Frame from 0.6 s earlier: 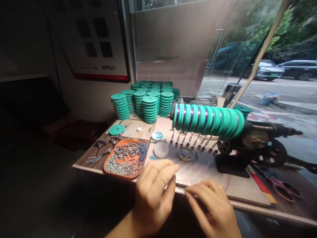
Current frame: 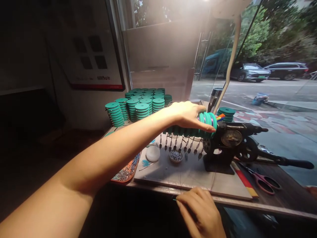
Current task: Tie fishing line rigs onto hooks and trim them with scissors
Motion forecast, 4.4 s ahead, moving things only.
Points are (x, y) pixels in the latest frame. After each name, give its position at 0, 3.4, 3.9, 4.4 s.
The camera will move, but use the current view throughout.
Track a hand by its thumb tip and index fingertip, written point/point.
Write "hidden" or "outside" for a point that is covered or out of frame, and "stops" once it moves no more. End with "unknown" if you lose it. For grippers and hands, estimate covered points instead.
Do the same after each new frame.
fishing line rig with metal sinker: (200, 156) (184, 159) (182, 158) hidden
right hand: (181, 202)/(178, 204) (160, 185)/(159, 187) (159, 184)/(158, 188) unknown

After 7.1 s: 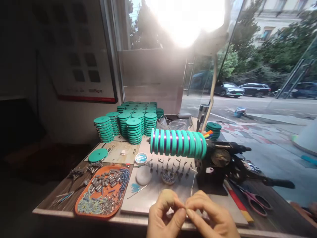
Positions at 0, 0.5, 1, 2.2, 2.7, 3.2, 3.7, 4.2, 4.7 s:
fishing line rig with metal sinker: (191, 192) (198, 192) (197, 191) (195, 193) (191, 203) (189, 192) (191, 193) (190, 195) (192, 196)
left hand: (184, 209)/(184, 212) (185, 205)/(185, 207) (187, 210)/(182, 214) (193, 218)/(186, 230) (187, 222)/(184, 231) (185, 221)/(187, 233) (185, 221)/(187, 235) (187, 228)/outside (187, 234)/outside
right hand: (192, 208)/(188, 217) (197, 210)/(194, 219) (194, 215)/(189, 216) (193, 216)/(194, 226) (196, 217)/(189, 210) (185, 219)/(179, 216) (182, 216)/(181, 219) (185, 220)/(184, 224) (183, 222)/(182, 224)

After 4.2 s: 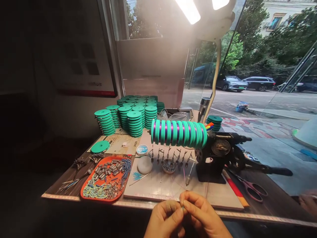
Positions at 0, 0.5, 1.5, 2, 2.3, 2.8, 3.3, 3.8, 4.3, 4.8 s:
fishing line rig with metal sinker: (188, 180) (189, 182) (203, 192) (181, 180) (175, 175) (188, 188) (191, 190) (195, 189) (195, 191) (191, 179)
left hand: (184, 208)/(185, 220) (184, 213)/(183, 220) outside (170, 201)/(166, 214) (163, 195)/(160, 205) (180, 215)/(178, 225) (177, 215)/(179, 222) (197, 226)/(195, 234) (196, 225)/(187, 228) (180, 208)/(180, 211)
right hand: (183, 202)/(182, 205) (180, 204)/(180, 205) (311, 201)/(277, 213) unknown

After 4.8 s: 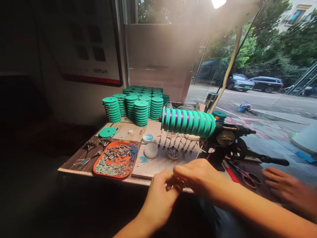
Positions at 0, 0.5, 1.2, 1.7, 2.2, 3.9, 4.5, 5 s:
fishing line rig with metal sinker: (196, 161) (192, 168) (197, 172) (204, 175) (198, 167) (214, 176) (201, 167) (199, 172)
left hand: (185, 182)/(185, 185) (183, 181)/(195, 181) (200, 196)/(193, 199) (206, 202)/(204, 207) (199, 193)/(187, 200) (224, 209)/(218, 213) (189, 202)/(197, 200) (202, 203)/(192, 202)
right hand: (179, 176)/(182, 184) (182, 165)/(183, 170) (191, 199)/(187, 206) (215, 219)/(201, 223) (187, 179)/(190, 191) (218, 224)/(217, 236) (174, 172)/(177, 180) (203, 225)/(191, 215)

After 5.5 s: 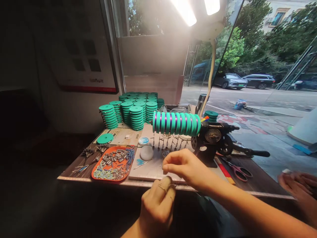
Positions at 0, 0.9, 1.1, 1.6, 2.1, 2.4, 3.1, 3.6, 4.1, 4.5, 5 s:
fishing line rig with metal sinker: (184, 173) (185, 169) (181, 167) (183, 168) (185, 169) (181, 171) (186, 170) (185, 166) (185, 169) (184, 169) (182, 168)
left hand: (169, 195)/(179, 190) (172, 191)/(179, 198) (173, 194)/(176, 195) (176, 189)/(172, 191) (177, 193)/(178, 200) (166, 192)/(175, 189) (182, 195)/(175, 197) (167, 192)/(177, 190) (177, 190)/(173, 191) (184, 195)/(180, 196) (163, 191)/(175, 186)
right hand: (162, 169)/(165, 175) (175, 217)/(177, 233) (169, 200)/(172, 219) (176, 181)/(169, 183) (175, 227)/(178, 236) (155, 167)/(160, 173) (173, 208)/(175, 217) (155, 173)/(158, 177) (185, 210)/(176, 206) (178, 200)/(177, 209) (159, 172)/(163, 176)

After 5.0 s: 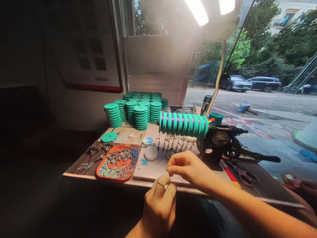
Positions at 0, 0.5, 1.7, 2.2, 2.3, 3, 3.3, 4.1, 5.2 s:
fishing line rig with metal sinker: (189, 169) (187, 168) (191, 172) (190, 174) (190, 173) (196, 173) (190, 169) stops
left hand: (169, 192)/(181, 186) (184, 192)/(176, 191) (180, 193)/(182, 201) (176, 194)/(186, 196) (179, 190)/(184, 195) (193, 199)/(188, 202) (188, 192)/(184, 199) (187, 193)/(183, 199) (185, 194)/(180, 194)
right hand: (166, 172)/(170, 177) (186, 212)/(179, 206) (189, 207)/(184, 213) (165, 178)/(167, 179) (167, 172)/(168, 177) (186, 212)/(186, 222) (194, 222)/(192, 229) (190, 210)/(183, 212) (193, 197)/(186, 197)

